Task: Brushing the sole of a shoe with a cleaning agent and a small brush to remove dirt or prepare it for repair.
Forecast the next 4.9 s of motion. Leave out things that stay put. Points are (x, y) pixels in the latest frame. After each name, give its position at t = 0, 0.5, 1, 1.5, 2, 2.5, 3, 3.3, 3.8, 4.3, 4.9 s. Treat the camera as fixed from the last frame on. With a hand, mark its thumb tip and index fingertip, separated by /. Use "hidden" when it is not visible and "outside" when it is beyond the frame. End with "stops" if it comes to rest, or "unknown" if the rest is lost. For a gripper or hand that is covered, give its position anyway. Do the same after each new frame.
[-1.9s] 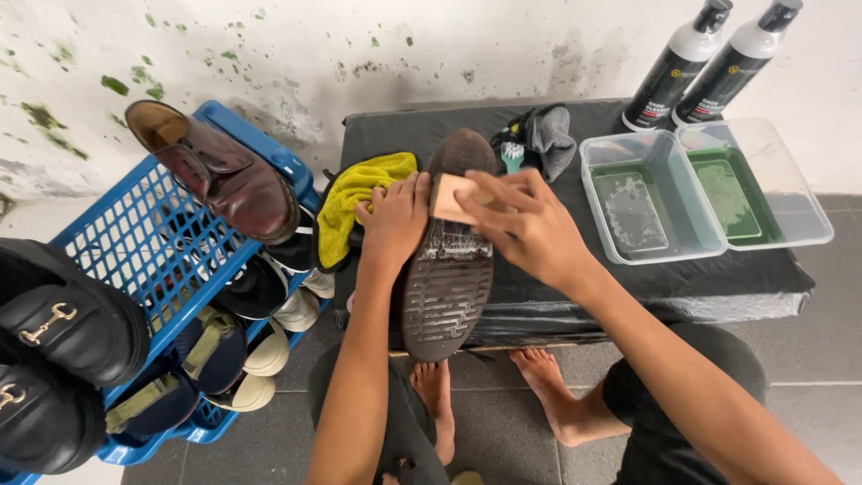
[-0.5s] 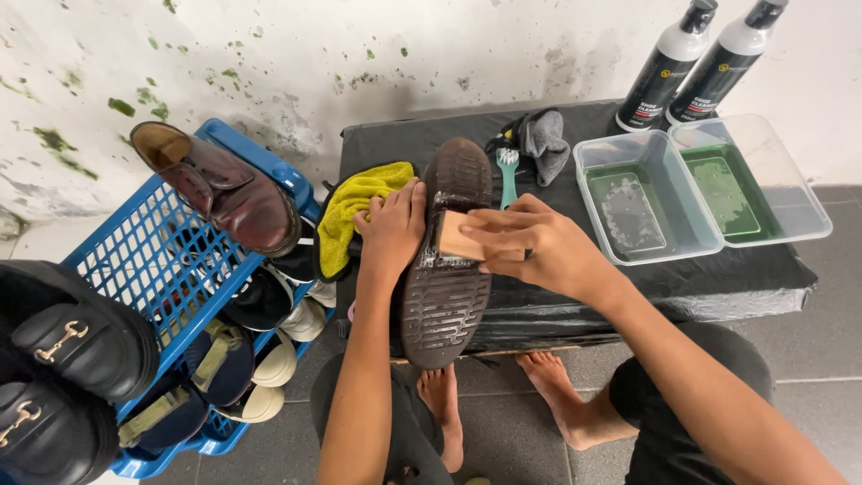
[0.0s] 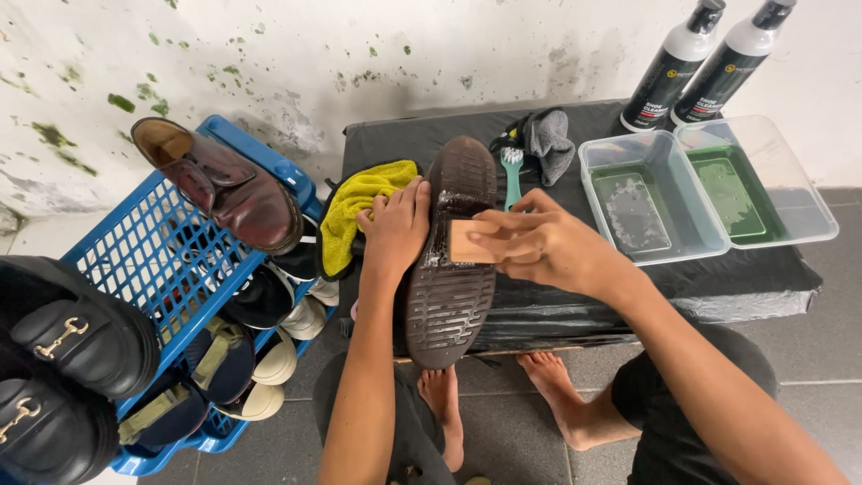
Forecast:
small wooden scrub brush: (480, 242) (508, 238) (475, 249) (479, 242) (475, 244) (475, 223) (455, 244) (456, 262) (464, 236) (460, 219) (468, 219)
right hand: (493, 268)/(473, 254) (527, 264)/(501, 252) (489, 274)/(470, 257) (489, 267)/(472, 249) (482, 275)/(474, 263) (485, 246)/(469, 229) (467, 271)/(455, 253) (466, 289)/(464, 280) (476, 267)/(465, 258) (479, 251)/(464, 236) (491, 248)/(472, 234)

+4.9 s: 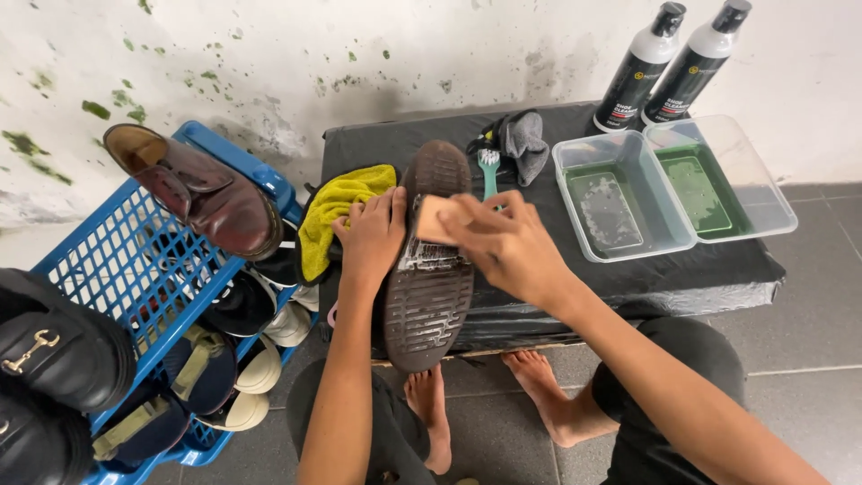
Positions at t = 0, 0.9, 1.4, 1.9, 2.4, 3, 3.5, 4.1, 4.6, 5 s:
small wooden scrub brush: (443, 221) (458, 219) (455, 232) (444, 245) (436, 233) (427, 258) (441, 229) (442, 246) (447, 213) (438, 214)
right hand: (466, 249)/(447, 236) (475, 237)/(454, 225) (471, 264)/(455, 239) (458, 273)/(442, 246) (443, 258)/(434, 247) (439, 286)/(429, 269) (452, 253)/(441, 235) (462, 267)/(448, 258) (467, 240)/(449, 225) (459, 242)/(443, 231)

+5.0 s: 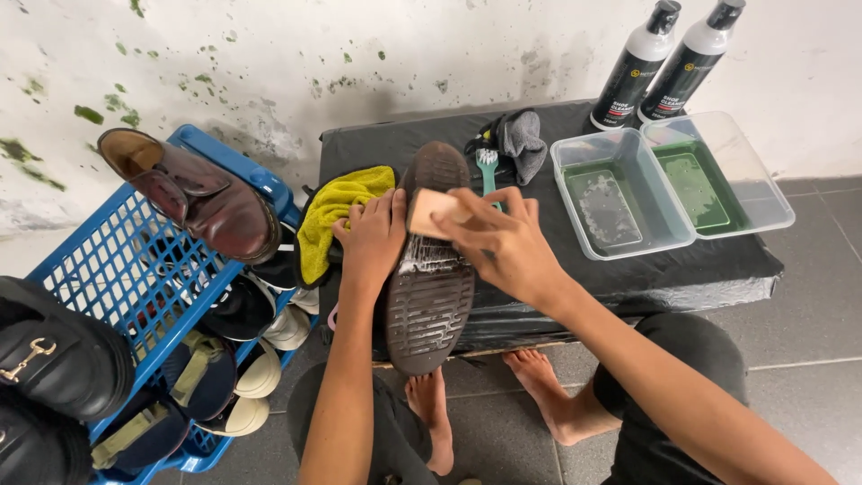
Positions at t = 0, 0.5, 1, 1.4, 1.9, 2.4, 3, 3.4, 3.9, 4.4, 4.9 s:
small wooden scrub brush: (438, 216) (436, 244) (441, 232) (440, 249) (450, 226) (452, 233) (447, 228) (443, 244) (438, 235) (435, 256) (442, 231)
right hand: (459, 243)/(442, 232) (453, 274)/(444, 266) (453, 253)/(443, 250) (458, 275)/(451, 261) (465, 259)/(448, 229) (461, 263)/(446, 242) (470, 249)/(444, 236) (465, 272)/(461, 273) (449, 257)/(431, 243) (466, 274)/(444, 280) (456, 257)/(450, 265)

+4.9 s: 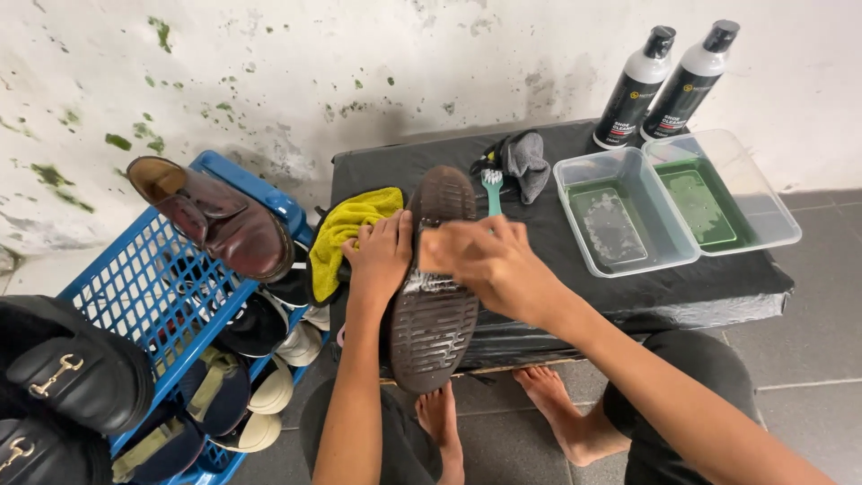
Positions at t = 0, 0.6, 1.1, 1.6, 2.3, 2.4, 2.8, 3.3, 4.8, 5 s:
small wooden scrub brush: (446, 251) (442, 241) (433, 271) (441, 272) (448, 271) (457, 251) (448, 246) (445, 265) (438, 246) (441, 242)
right hand: (460, 276)/(454, 284) (452, 269)/(446, 268) (448, 298)/(440, 298) (454, 296)/(444, 294) (462, 299)/(450, 292) (468, 278)/(452, 264) (454, 272)/(441, 259) (457, 289)/(443, 284) (447, 267)/(437, 258) (453, 268)/(442, 257)

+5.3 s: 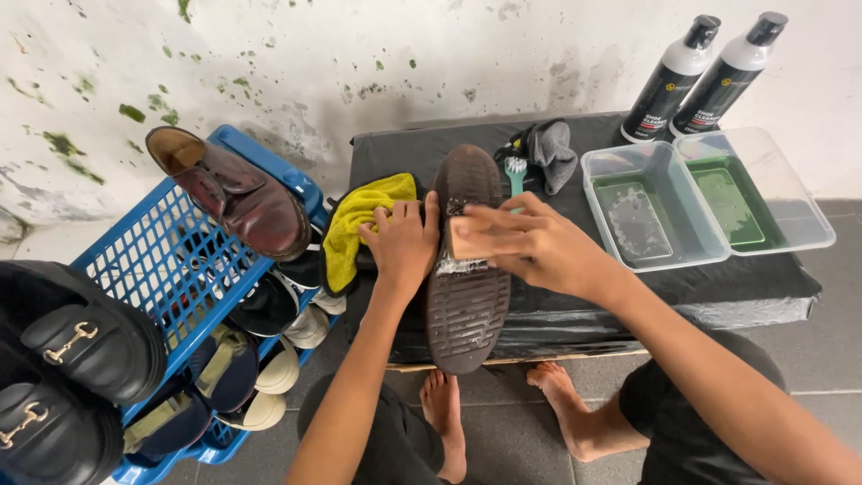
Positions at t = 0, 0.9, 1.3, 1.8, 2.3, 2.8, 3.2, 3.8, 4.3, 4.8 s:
small wooden scrub brush: (477, 238) (472, 244) (483, 216) (479, 234) (498, 221) (496, 239) (492, 249) (480, 231) (477, 256) (471, 253)
left hand: (432, 197)/(420, 207) (435, 199)/(413, 184) (435, 204)/(423, 203) (435, 203)/(423, 204) (430, 199)/(420, 188) stops
right hand: (482, 258)/(456, 243) (476, 261)/(472, 258) (494, 236)/(470, 222) (483, 255)/(470, 242) (499, 246)/(485, 230) (495, 265)/(481, 253) (502, 271)/(491, 269) (477, 256)/(470, 250) (478, 280)/(473, 276) (477, 276)/(488, 281)

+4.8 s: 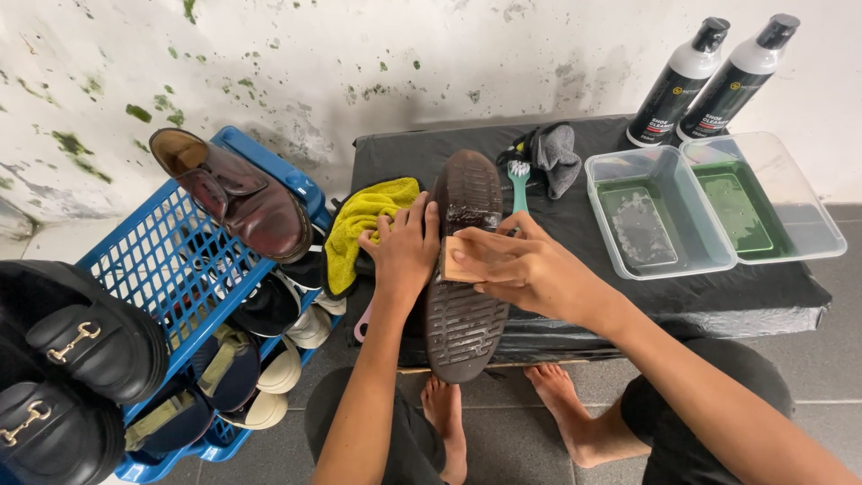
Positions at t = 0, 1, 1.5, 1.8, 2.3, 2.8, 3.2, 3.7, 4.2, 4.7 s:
small wooden scrub brush: (470, 260) (468, 260) (466, 261) (469, 266) (467, 261) (474, 255) (486, 251) (474, 256) (480, 256) (489, 241)
right hand: (476, 283)/(487, 289) (472, 288)/(479, 281) (468, 283)/(464, 274) (478, 291)/(473, 284) (469, 288)/(466, 280) (474, 277)/(468, 279) (496, 272)/(483, 270) (473, 279)/(469, 276) (482, 279)/(469, 275) (478, 261)/(474, 257)

